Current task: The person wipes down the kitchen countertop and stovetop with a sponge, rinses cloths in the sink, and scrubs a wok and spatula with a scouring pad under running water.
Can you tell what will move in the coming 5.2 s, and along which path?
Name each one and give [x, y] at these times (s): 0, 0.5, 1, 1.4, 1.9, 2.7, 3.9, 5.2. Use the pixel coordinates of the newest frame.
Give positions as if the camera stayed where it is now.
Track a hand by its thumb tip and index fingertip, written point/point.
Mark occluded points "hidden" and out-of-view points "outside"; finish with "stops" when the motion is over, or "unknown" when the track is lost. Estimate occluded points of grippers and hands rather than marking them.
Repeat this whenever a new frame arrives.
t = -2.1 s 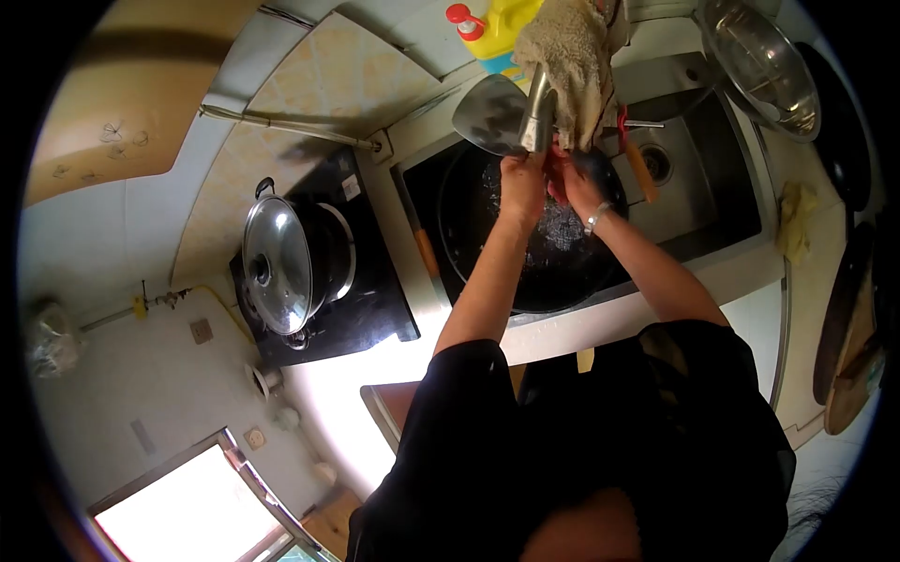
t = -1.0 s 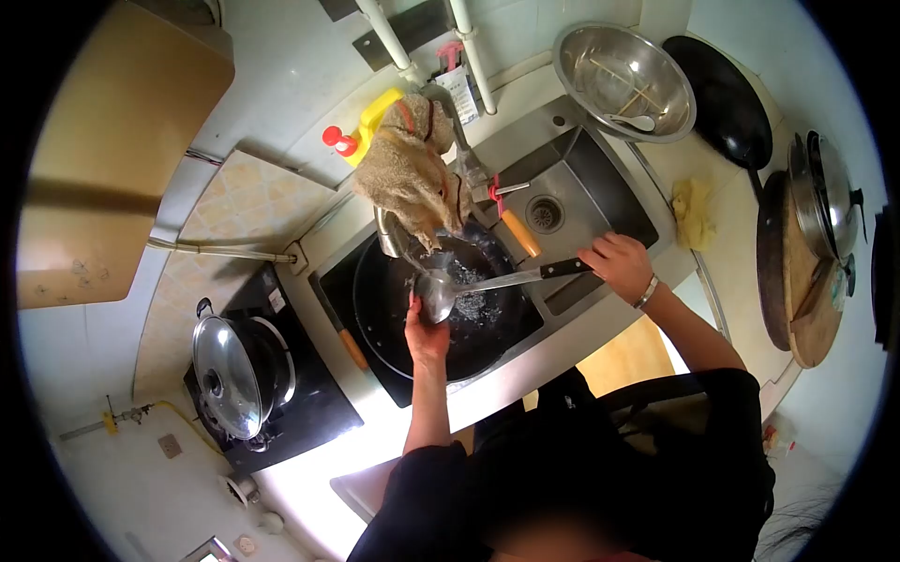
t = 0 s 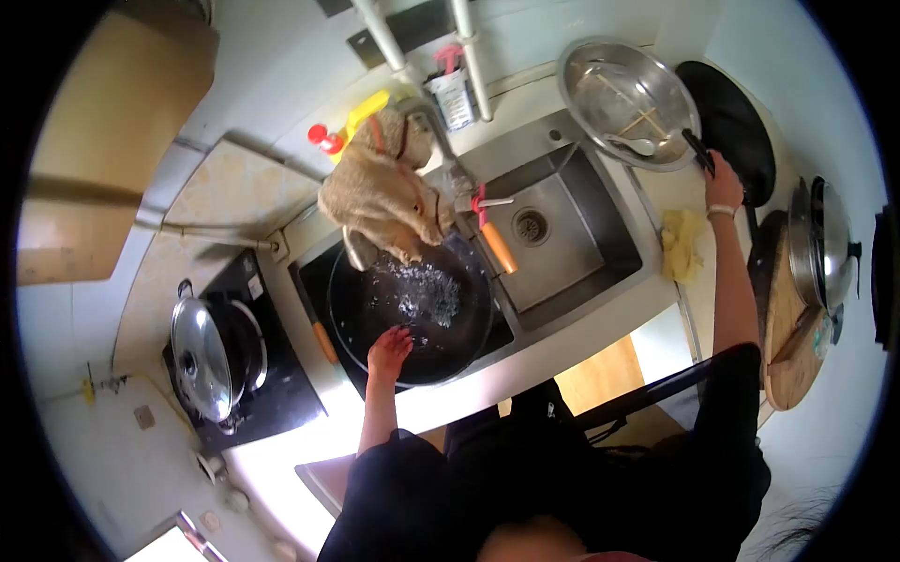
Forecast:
metal spatula with black handle: [667, 124] [633, 131] [648, 146] [648, 146] [648, 146] [648, 146] hidden hidden
black wok with wooden handles: [411, 305] [404, 300] [401, 304] [400, 304] [392, 309] [390, 310] [388, 308] [387, 301]
steel wool scouring pad: [436, 296] [436, 296] [436, 296] [447, 302] [354, 324] [350, 340] [420, 214] [398, 244]
left hand: [388, 333]/[397, 328] [349, 361]/[327, 354] [335, 344]/[313, 335] stops
right hand: [709, 169]/[711, 150] [631, 147]/[634, 128] [468, 211]/[494, 202] [450, 320]/[436, 302] [352, 331]/[363, 318] [354, 359]/[353, 344] [408, 205]/[421, 220] [397, 247]/[392, 242]

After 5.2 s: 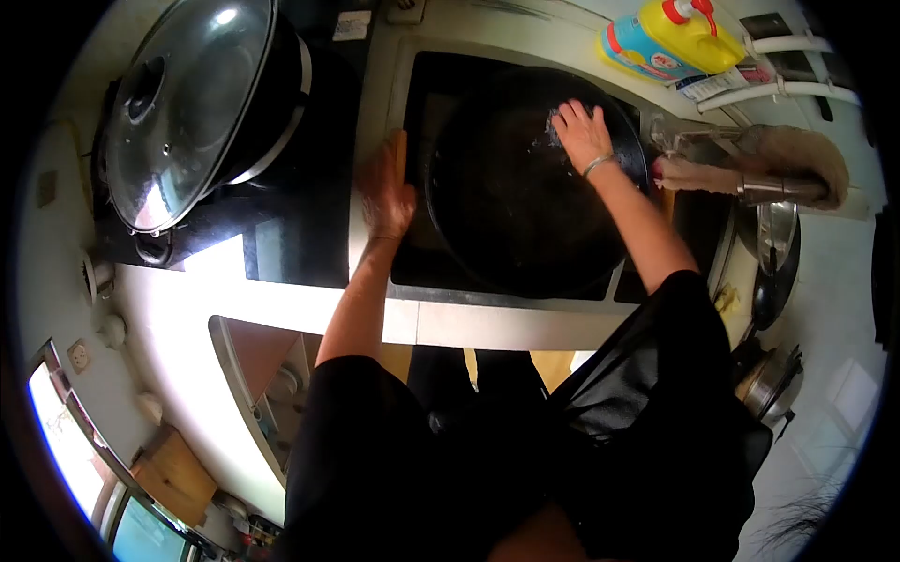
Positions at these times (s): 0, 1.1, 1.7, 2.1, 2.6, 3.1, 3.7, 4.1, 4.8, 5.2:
steel wool scouring pad: [561, 126] [575, 254] [535, 232] [456, 241] [600, 219] [542, 247] [497, 139] [545, 205] [538, 179] [526, 172]
right hand: [568, 131]/[561, 119] [577, 274]/[581, 250] [535, 258]/[540, 233] [456, 261]/[468, 233] [606, 226]/[602, 212] [544, 272]/[532, 258] [507, 152]/[500, 144] [547, 230]/[537, 203] [546, 196]/[536, 178] [528, 189]/[520, 174]

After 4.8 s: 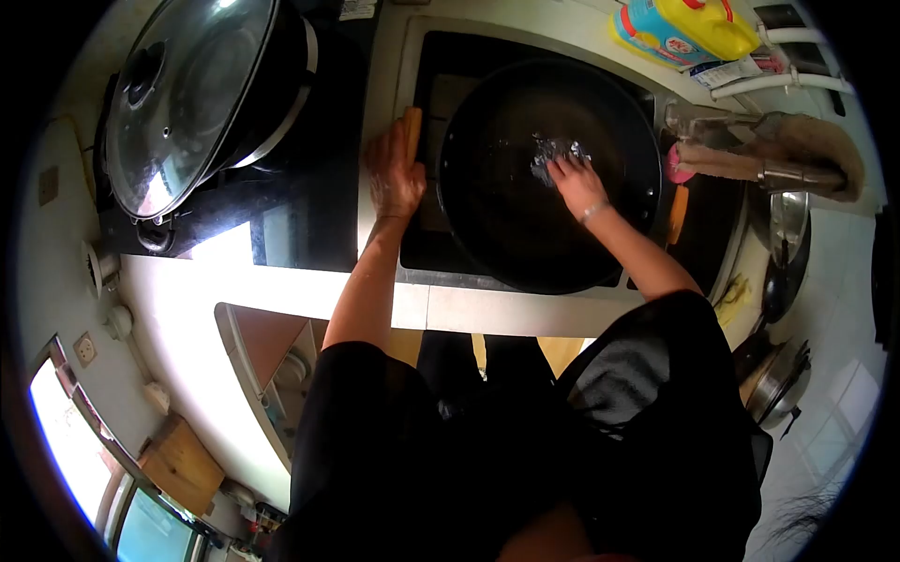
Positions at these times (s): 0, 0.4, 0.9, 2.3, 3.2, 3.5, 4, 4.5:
steel wool scouring pad: [551, 162] [539, 155] [537, 148] [508, 187] [545, 220] [591, 203] [546, 114] [597, 128]
right hand: [559, 179]/[549, 161] [541, 172]/[533, 156] [544, 169]/[534, 148] [512, 217]/[497, 201] [555, 246]/[542, 242] [604, 224]/[590, 220] [549, 147]/[527, 126] [600, 163]/[589, 140]

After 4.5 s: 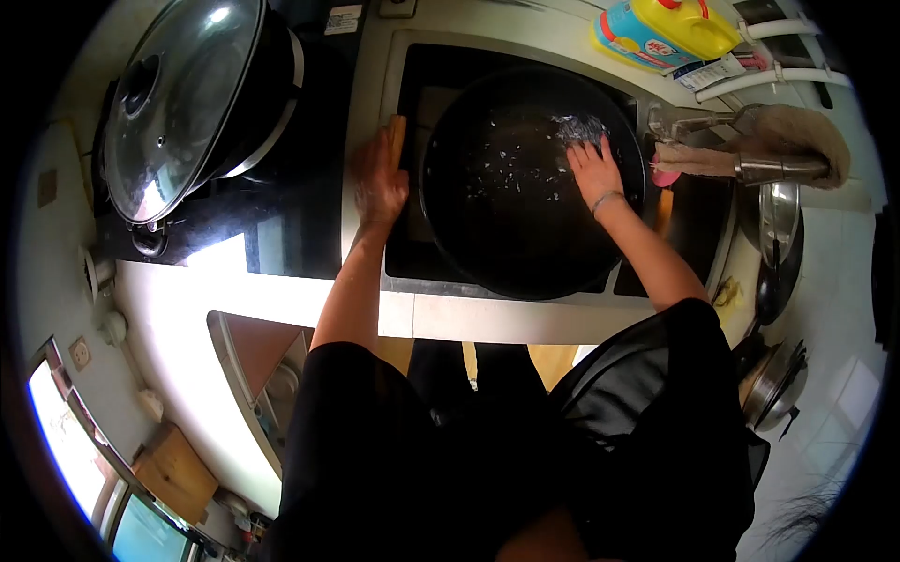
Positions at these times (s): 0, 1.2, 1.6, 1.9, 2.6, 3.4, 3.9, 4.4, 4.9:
black wok with wooden handles: [533, 183] [536, 182] [536, 184] [541, 184] [543, 229] [573, 247] [550, 209] [530, 187] [532, 186]
steel wool scouring pad: [579, 135] [552, 149] [652, 203] [653, 213] [652, 220] [656, 205] [658, 195] [649, 195] [677, 190]
left hand: [398, 173]/[385, 132] [396, 173]/[385, 128] [402, 166]/[387, 129] [397, 160]/[380, 139] [372, 194]/[369, 185] [304, 102]/[444, 61] [395, 202]/[400, 198] [401, 177]/[378, 189] [389, 188]/[375, 161]
right hand: [583, 169]/[571, 147] [556, 170]/[566, 138] [639, 217]/[658, 195] [653, 216]/[648, 208] [657, 204]/[647, 207] [638, 219]/[630, 223] [659, 183]/[650, 184] [648, 187]/[646, 179] [669, 203]/[688, 185]

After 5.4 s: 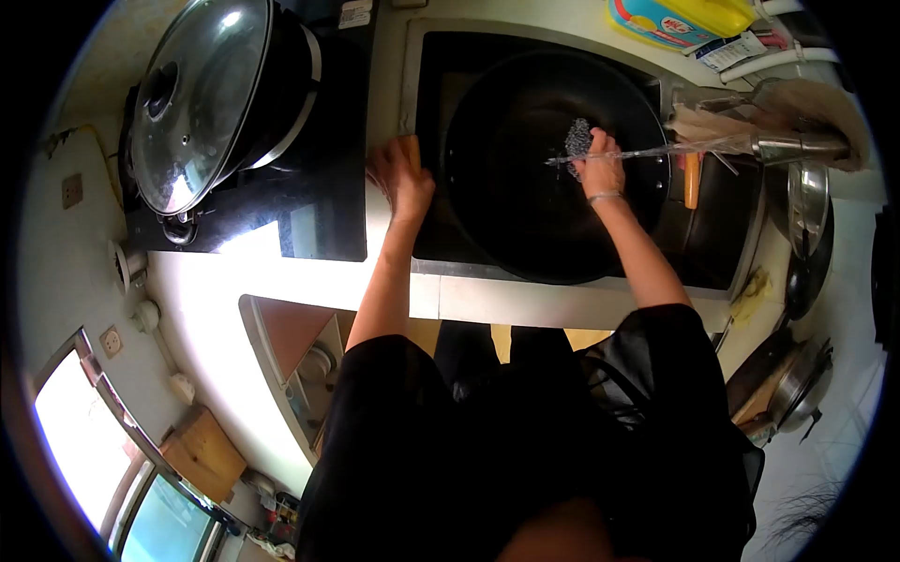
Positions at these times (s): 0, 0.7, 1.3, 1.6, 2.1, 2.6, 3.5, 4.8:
steel wool scouring pad: [579, 142] [506, 103] [504, 116] [532, 213] [590, 164] [587, 180] [588, 208] [570, 179]
left hand: [418, 172]/[395, 145] [421, 177]/[434, 135] [424, 178]/[439, 138] [423, 176]/[435, 136] stops
right hand: [574, 162]/[584, 141] [505, 112]/[510, 105] [493, 134]/[498, 133] [528, 216]/[526, 214] [586, 171]/[588, 173] [598, 190]/[597, 183] [589, 223]/[593, 213] [560, 202]/[571, 181]

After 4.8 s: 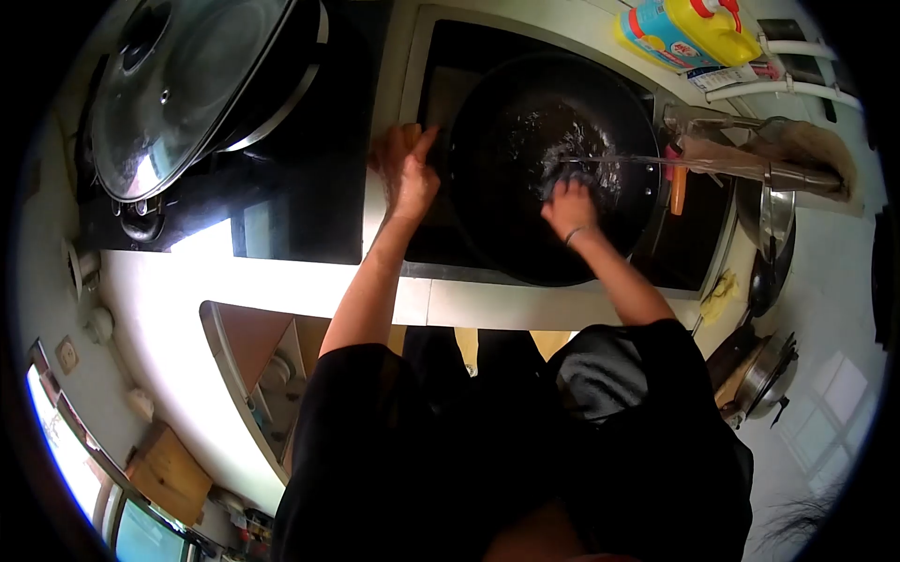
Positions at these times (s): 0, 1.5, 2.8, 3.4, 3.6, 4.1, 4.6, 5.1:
steel wool scouring pad: [561, 183] [511, 186] [539, 180] [617, 176] [614, 226] [593, 166] [590, 162] [588, 184]
right hand: [550, 205]/[562, 185] [507, 193]/[498, 183] [544, 174]/[546, 171] [628, 194]/[624, 183] [607, 248]/[616, 233] [600, 179]/[594, 167] [602, 182]/[594, 161] [597, 194]/[596, 189]

